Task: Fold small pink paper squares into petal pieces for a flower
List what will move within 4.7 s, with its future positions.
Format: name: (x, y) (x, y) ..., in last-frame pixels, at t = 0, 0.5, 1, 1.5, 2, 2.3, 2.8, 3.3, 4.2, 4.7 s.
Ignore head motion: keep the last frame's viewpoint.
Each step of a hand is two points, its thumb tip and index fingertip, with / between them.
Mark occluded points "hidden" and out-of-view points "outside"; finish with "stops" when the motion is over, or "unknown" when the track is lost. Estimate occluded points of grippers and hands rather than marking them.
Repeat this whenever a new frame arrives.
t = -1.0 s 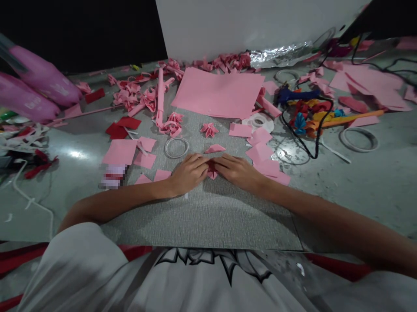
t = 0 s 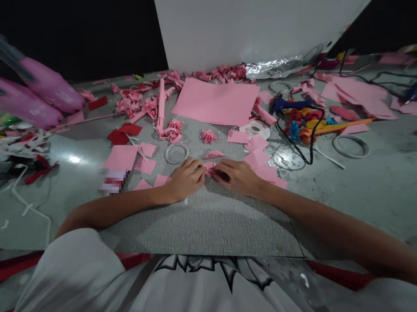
folded pink paper petal: (210, 168) (210, 167) (212, 168) (210, 164) (211, 162) (211, 165) (211, 170) (210, 171) (210, 167) (224, 149)
left hand: (201, 172)/(204, 173) (203, 167)/(205, 170) (206, 172)/(208, 167) (203, 169)/(208, 166) (205, 166)/(206, 167) (205, 170)/(207, 171) (210, 168)/(206, 180) (212, 170)/(203, 182) (207, 166)/(207, 174) (205, 167)/(212, 162)
right hand: (214, 173)/(212, 172) (211, 174)/(209, 169) (220, 169)/(210, 168) (217, 165)/(213, 167) (217, 164)/(217, 167) (215, 168)/(217, 169) (213, 170)/(214, 171) (212, 170)/(216, 174) (216, 165)/(210, 170) (227, 150)/(225, 152)

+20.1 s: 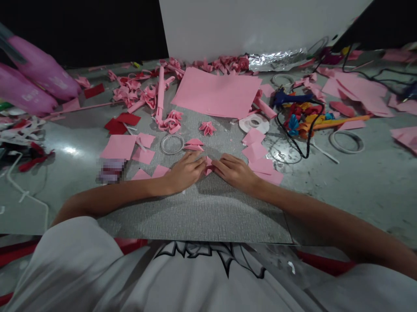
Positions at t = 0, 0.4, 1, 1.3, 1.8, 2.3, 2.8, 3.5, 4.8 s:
small pink paper square: (208, 165) (208, 165) (208, 163) (207, 162) (210, 162) (207, 158) (208, 157) (208, 155) (208, 160)
left hand: (203, 169)/(208, 164) (200, 169)/(206, 167) (206, 167)/(208, 161) (202, 161)/(205, 162) (202, 162)/(204, 160) (199, 159)/(202, 163) (202, 161)/(207, 161) (204, 160)/(204, 160) (208, 159)/(203, 170)
right hand: (211, 166)/(206, 168) (208, 165)/(208, 166) (218, 159)/(209, 162) (212, 162)/(206, 165) (217, 164)/(210, 164) (217, 156)/(210, 158) (213, 161)/(210, 159) (214, 158)/(209, 161) (212, 160)/(214, 164)

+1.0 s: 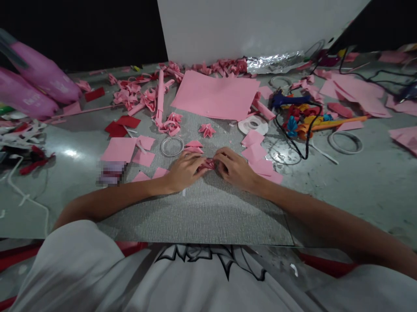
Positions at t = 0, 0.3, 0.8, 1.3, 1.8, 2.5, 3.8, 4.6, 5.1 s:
left hand: (206, 168)/(208, 163) (202, 163)/(205, 163) (202, 164)/(204, 162) (198, 161)/(201, 165) (201, 163)/(207, 163) (204, 161)/(203, 162) (208, 161)/(202, 172) (210, 163)/(205, 172) (207, 160)/(206, 168)
right hand: (217, 161)/(209, 164) (212, 164)/(205, 167) (217, 166)/(209, 166) (216, 158)/(209, 160) (213, 163)/(210, 161) (213, 160)/(209, 163) (212, 162)/(214, 166) (208, 160)/(215, 170) (212, 155)/(220, 165)

